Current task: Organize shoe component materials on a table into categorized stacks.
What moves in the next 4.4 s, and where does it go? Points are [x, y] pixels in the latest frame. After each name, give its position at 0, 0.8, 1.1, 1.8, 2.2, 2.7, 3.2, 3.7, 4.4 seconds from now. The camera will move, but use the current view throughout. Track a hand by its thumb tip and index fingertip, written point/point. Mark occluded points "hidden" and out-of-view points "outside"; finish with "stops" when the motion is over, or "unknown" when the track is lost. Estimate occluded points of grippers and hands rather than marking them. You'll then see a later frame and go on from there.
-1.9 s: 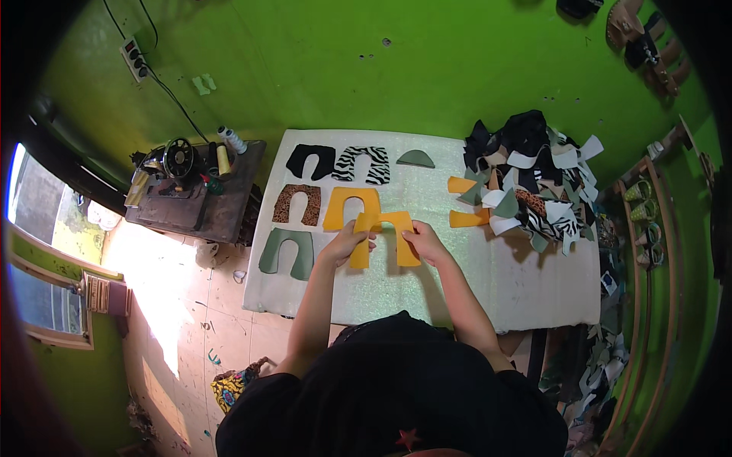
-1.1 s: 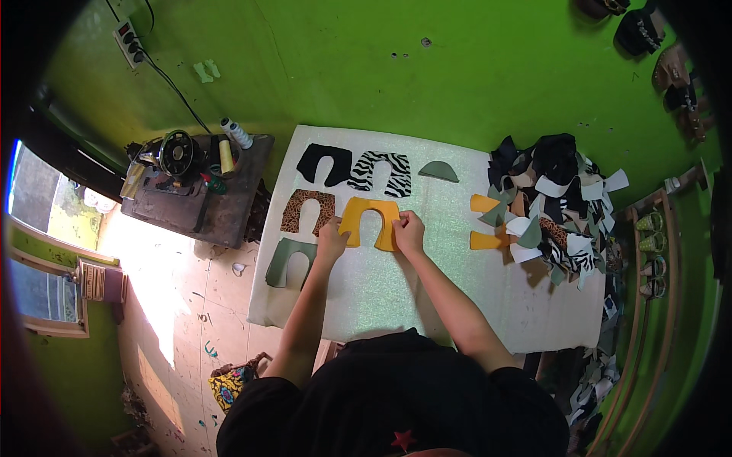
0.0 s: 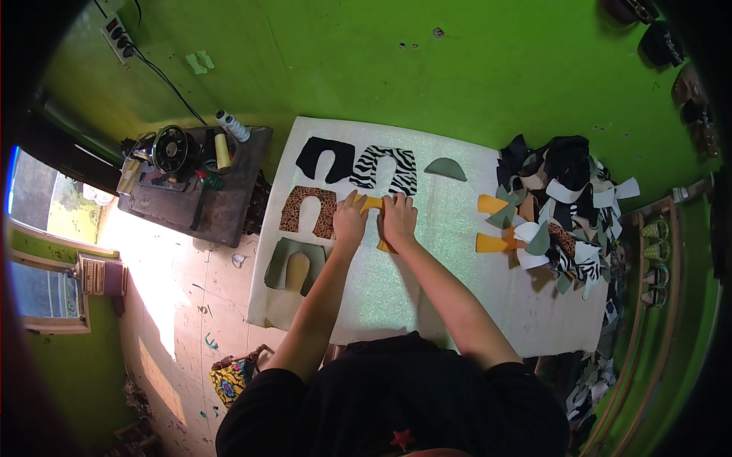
yellow U-shaped piece: [493, 242] [493, 242] [493, 242] [493, 242] [491, 236] [484, 205] [505, 207] [553, 219] [554, 226]
pale yellow half-moon piece: hidden hidden hidden hidden hidden hidden [598, 176] [578, 200] [580, 205]
left hand: [365, 211]/[364, 196] [385, 219]/[378, 203] [420, 237]/[411, 217] [495, 253]/[494, 233] [490, 247]/[488, 228] [491, 231]/[485, 228] [505, 208]/[500, 210] [552, 255]/[555, 249] [547, 254]/[545, 246]
right hand: [384, 213]/[388, 201] [436, 240]/[440, 229] [494, 240]/[499, 233] [549, 211]/[556, 197] [555, 202]/[558, 198] [555, 182]/[554, 178] [607, 187]/[610, 186] [577, 218]/[580, 220] [552, 261]/[559, 248]

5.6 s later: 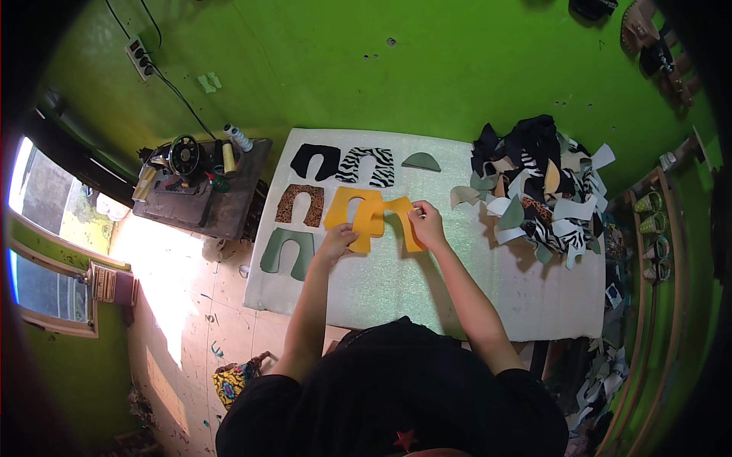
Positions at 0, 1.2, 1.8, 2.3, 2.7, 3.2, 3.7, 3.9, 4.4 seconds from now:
yellow U-shaped piece: [387, 213] [358, 200] stops
green half-moon piece: [511, 215] [511, 215] [511, 215] [511, 215] [511, 215] [516, 206] [499, 204] [497, 203] [473, 219]
green half-moon piece: [464, 195] [464, 195] [464, 195] [464, 195] [464, 195] [463, 193] [483, 211] [482, 217] [463, 242]
left hand: [359, 233]/[360, 230] [354, 220]/[342, 198] [350, 220]/[342, 202] [410, 230]/[408, 211] [458, 237]/[460, 217] [460, 225]/[456, 200] [475, 212]/[475, 209] [474, 224]/[470, 211] [462, 228]/[458, 216]
right hand: [409, 211]/[411, 208] [368, 219]/[388, 205] [368, 242]/[387, 212] [440, 233]/[453, 217] [498, 231]/[519, 211] [508, 222]/[512, 218] [509, 213]/[511, 208] [505, 215]/[502, 209] [476, 233]/[482, 228]

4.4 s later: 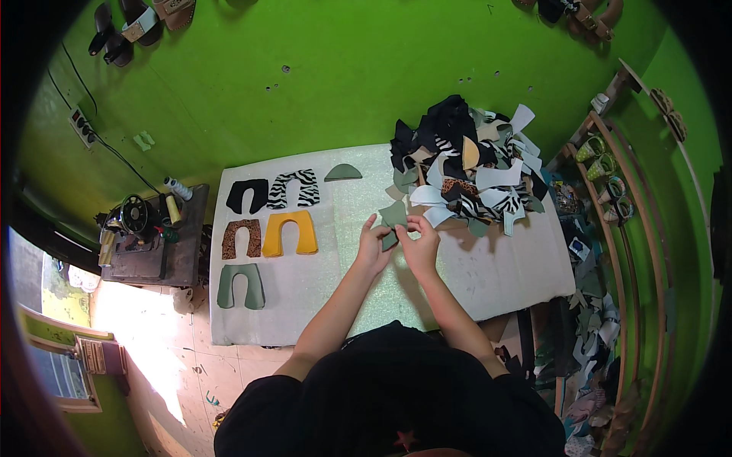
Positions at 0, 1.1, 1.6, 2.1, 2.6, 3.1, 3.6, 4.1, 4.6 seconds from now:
green half-moon piece: [393, 214] [380, 216] [387, 219] [387, 204] [383, 216] [384, 218] [382, 221] [379, 221] [366, 213]
green half-moon piece: [390, 238] [383, 230] [378, 229] [380, 225] [380, 229] [383, 223] [382, 223] [381, 223] [368, 217]
left hand: [387, 225]/[383, 215] [374, 224]/[369, 216] [366, 221]/[374, 220] [359, 225]/[371, 222] [360, 225]/[377, 222] [357, 221]/[376, 219] [358, 219]/[377, 219] [364, 226]/[374, 220] [353, 221]/[359, 220]
right hand: [401, 226]/[407, 220] [391, 236]/[397, 241] [400, 235]/[409, 237] [406, 216]/[411, 209] [402, 223]/[406, 219] [403, 225]/[408, 219] [402, 227]/[408, 220] [405, 225]/[406, 227] [391, 219]/[392, 217]

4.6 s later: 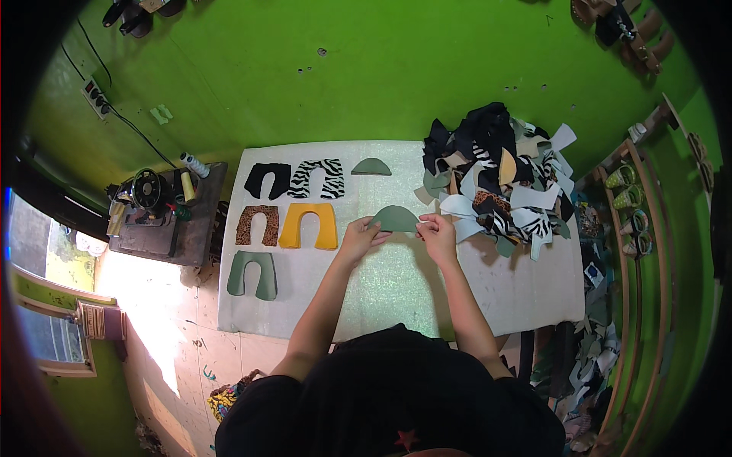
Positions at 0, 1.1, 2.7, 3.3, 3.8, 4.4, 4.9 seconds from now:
green half-moon piece: [395, 218] [370, 165] stops
green half-moon piece: [395, 221] [371, 174] hidden hidden hidden hidden hidden
green half-moon piece: [436, 182] [436, 182] [452, 172] [424, 209] [412, 215] [411, 220] [412, 213]
green half-moon piece: hidden hidden [432, 192] [401, 193] [407, 211] stops
left hand: [379, 222]/[385, 221] [356, 177]/[352, 172] [425, 190]/[424, 184] [405, 178]/[406, 185] [404, 183]/[415, 198] [404, 180]/[419, 201] [417, 226]/[425, 206]
right hand: [418, 225]/[419, 221] [388, 175]/[391, 175] [466, 173]/[466, 174] [429, 189]/[429, 185] [412, 201]/[418, 198] stops

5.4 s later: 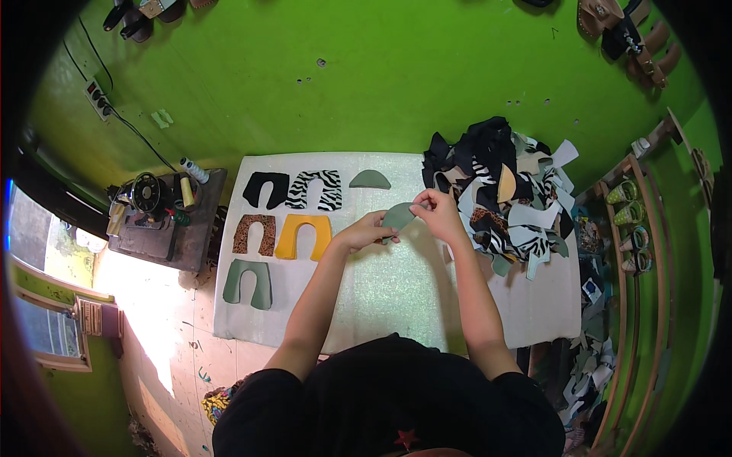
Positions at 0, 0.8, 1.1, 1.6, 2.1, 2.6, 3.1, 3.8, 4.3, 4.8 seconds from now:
green half-moon piece: [398, 216] [371, 180] stops
green half-moon piece: [398, 218] [371, 184] [370, 185] [370, 184] hidden hidden hidden hidden hidden hidden
green U-shaped piece: hidden [430, 203] [430, 203] [430, 203] [430, 203] [430, 203] [438, 187] [519, 201] [514, 196] [489, 182]
green U-shaped piece: hidden hidden hidden hidden hidden hidden hidden [535, 162] [523, 149] [547, 138]
left hand: [396, 234]/[399, 222] [357, 186]/[354, 188] [355, 185]/[350, 187] [354, 187]/[349, 184] [366, 193]/[364, 177] [425, 216]/[421, 205] [437, 197]/[430, 189] [519, 205]/[517, 195] [509, 185]/[511, 187] [492, 194]/[487, 175]
right hand: [412, 209]/[416, 205] [388, 186]/[389, 184] [386, 184]/[389, 183] [384, 188]/[389, 181] [385, 199]/[392, 183] [434, 225]/[437, 214] [482, 235]/[483, 229] [551, 178]/[556, 167] [525, 164]/[531, 148] [561, 127]/[565, 118]

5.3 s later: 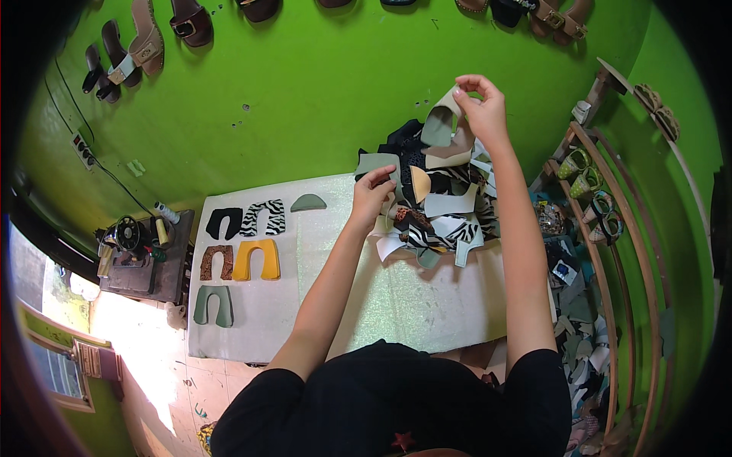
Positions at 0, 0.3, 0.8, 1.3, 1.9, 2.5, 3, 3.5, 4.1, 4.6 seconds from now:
green U-shaped piece: [385, 166] [369, 153] [360, 166] [342, 174] [314, 180] [296, 189] [294, 197] [296, 200] [297, 201] [333, 253]
green U-shaped piece: [444, 114] [427, 153] [384, 196] [376, 197] [338, 218] [353, 243] [342, 239] [334, 251] [334, 236] [325, 243]
left hand: [394, 182]/[393, 167] [387, 179]/[382, 159] [392, 202]/[383, 175] [369, 200]/[365, 181] [332, 209]/[332, 183] [285, 210]/[301, 184] [291, 220]/[297, 186] [316, 233]/[316, 199] [289, 224]/[301, 198] [309, 227]/[327, 220]
right hand: [459, 89]/[459, 80] [429, 127]/[420, 116] [390, 170]/[388, 164] [375, 211]/[383, 169] [346, 214]/[338, 204] [369, 209]/[365, 210] [351, 225]/[371, 238] [323, 221]/[334, 229] [333, 224]/[342, 226] [328, 245]/[328, 251]

